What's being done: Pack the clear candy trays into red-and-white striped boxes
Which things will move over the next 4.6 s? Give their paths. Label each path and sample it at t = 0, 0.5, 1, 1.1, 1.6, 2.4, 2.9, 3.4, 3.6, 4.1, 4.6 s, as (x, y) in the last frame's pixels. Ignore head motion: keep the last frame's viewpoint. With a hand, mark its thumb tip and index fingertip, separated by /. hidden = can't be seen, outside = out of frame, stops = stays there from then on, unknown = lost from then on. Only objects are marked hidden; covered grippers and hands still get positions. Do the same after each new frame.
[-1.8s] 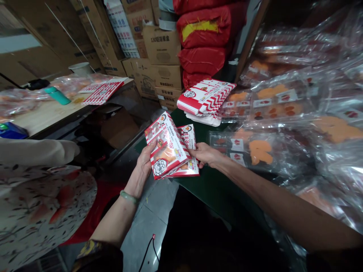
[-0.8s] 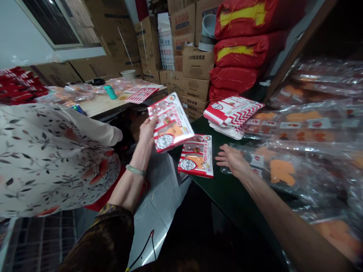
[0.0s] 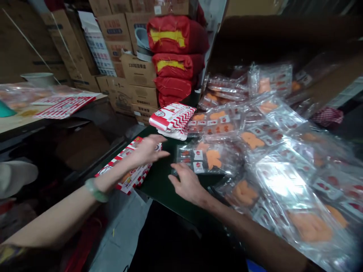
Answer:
red-and-white striped box: (172, 116) (175, 116) (174, 114) (174, 114) (172, 106) (173, 152) (189, 139) (199, 164) (191, 168) (186, 200) (173, 174)
left hand: (167, 156)/(166, 144) (169, 109)/(158, 104) (171, 123)/(161, 119) (168, 122)/(159, 118) (164, 105)/(162, 107) (170, 168)/(172, 156) (178, 165)/(186, 155) (188, 155)/(179, 146) (184, 159)/(179, 158) (196, 221)/(197, 185) (166, 184)/(172, 156)
right hand: (169, 175)/(169, 167) (193, 135)/(189, 138) (173, 118)/(176, 120) (174, 117)/(176, 120) (178, 119)/(181, 116) (198, 144)/(197, 121) (199, 144)/(200, 132) (231, 132)/(224, 124) (217, 142)/(234, 120) (194, 204)/(191, 209) (195, 158)/(208, 127)

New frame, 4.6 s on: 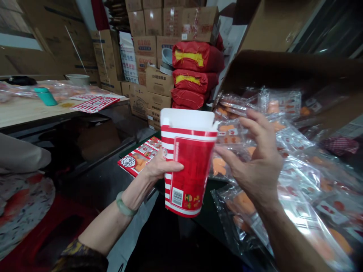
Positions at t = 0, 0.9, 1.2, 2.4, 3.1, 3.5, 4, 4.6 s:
red-and-white striped box: (187, 166) (194, 168) (200, 158) (202, 162) (200, 163) (201, 164) (201, 168) (200, 168)
left hand: (185, 168)/(190, 151) (192, 160)/(193, 162) (196, 161)/(192, 156) (189, 148)/(185, 134) (190, 141)/(190, 142) (197, 141)/(192, 144) (202, 145)/(198, 146) (195, 144)/(197, 148)
right hand: (210, 152)/(222, 131) (204, 166)/(202, 166) (203, 166)/(209, 160) (215, 162)/(227, 155) (229, 150)/(220, 148) (221, 154)/(222, 155) (225, 157)/(217, 153) (219, 167)/(216, 156)

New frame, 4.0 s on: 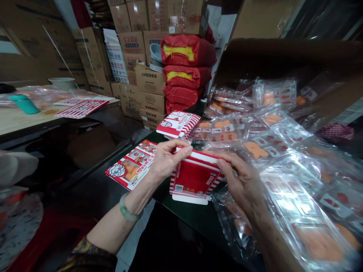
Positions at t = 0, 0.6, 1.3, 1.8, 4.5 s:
red-and-white striped box: (194, 175) (193, 176) (193, 176) (193, 174) (204, 177)
left hand: (194, 149)/(190, 150) (186, 148)/(189, 152) (181, 147)/(186, 153) (194, 166)/(187, 159) (195, 160)/(193, 158)
right hand: (220, 160)/(211, 156) (214, 171)/(210, 160) (214, 171)/(210, 159) (212, 167)/(209, 156) outside/(353, 224)

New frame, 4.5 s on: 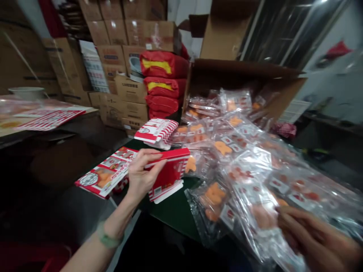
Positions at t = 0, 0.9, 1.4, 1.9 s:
red-and-white striped box: (168, 173) (162, 166) (158, 159) (170, 202)
left hand: (161, 159)/(158, 157) (162, 162)/(164, 161) (111, 154)/(117, 147) (152, 208)/(157, 184)
right hand: (277, 203)/(275, 194) (168, 150)/(178, 153) (170, 180)/(174, 171) (168, 201)/(154, 192)

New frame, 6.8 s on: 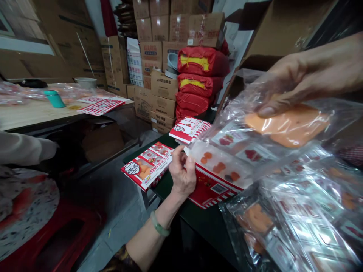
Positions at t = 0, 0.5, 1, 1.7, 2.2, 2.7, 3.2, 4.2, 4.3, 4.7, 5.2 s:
red-and-white striped box: (211, 187) (211, 186) (213, 186) (210, 180) (213, 179) (208, 180) (209, 179) (221, 182) (220, 181) (218, 180) (218, 174)
clear candy tray: (264, 140) (233, 149) (210, 156) (211, 158) (214, 158) hidden hidden (224, 167) (224, 166) hidden hidden
left hand: (189, 156)/(186, 148) (188, 159)/(186, 149) (197, 166)/(193, 152) (198, 159)/(192, 152) (200, 160)/(191, 151) (200, 161)/(192, 150) (199, 164)/(196, 151) (205, 159)/(200, 170) (204, 159)/(201, 169) (206, 157)/(209, 155) (214, 154)/(211, 149)

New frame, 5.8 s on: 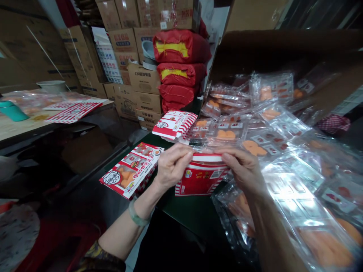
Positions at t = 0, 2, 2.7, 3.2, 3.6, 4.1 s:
red-and-white striped box: (201, 174) hidden hidden (204, 176) (204, 165) (196, 167)

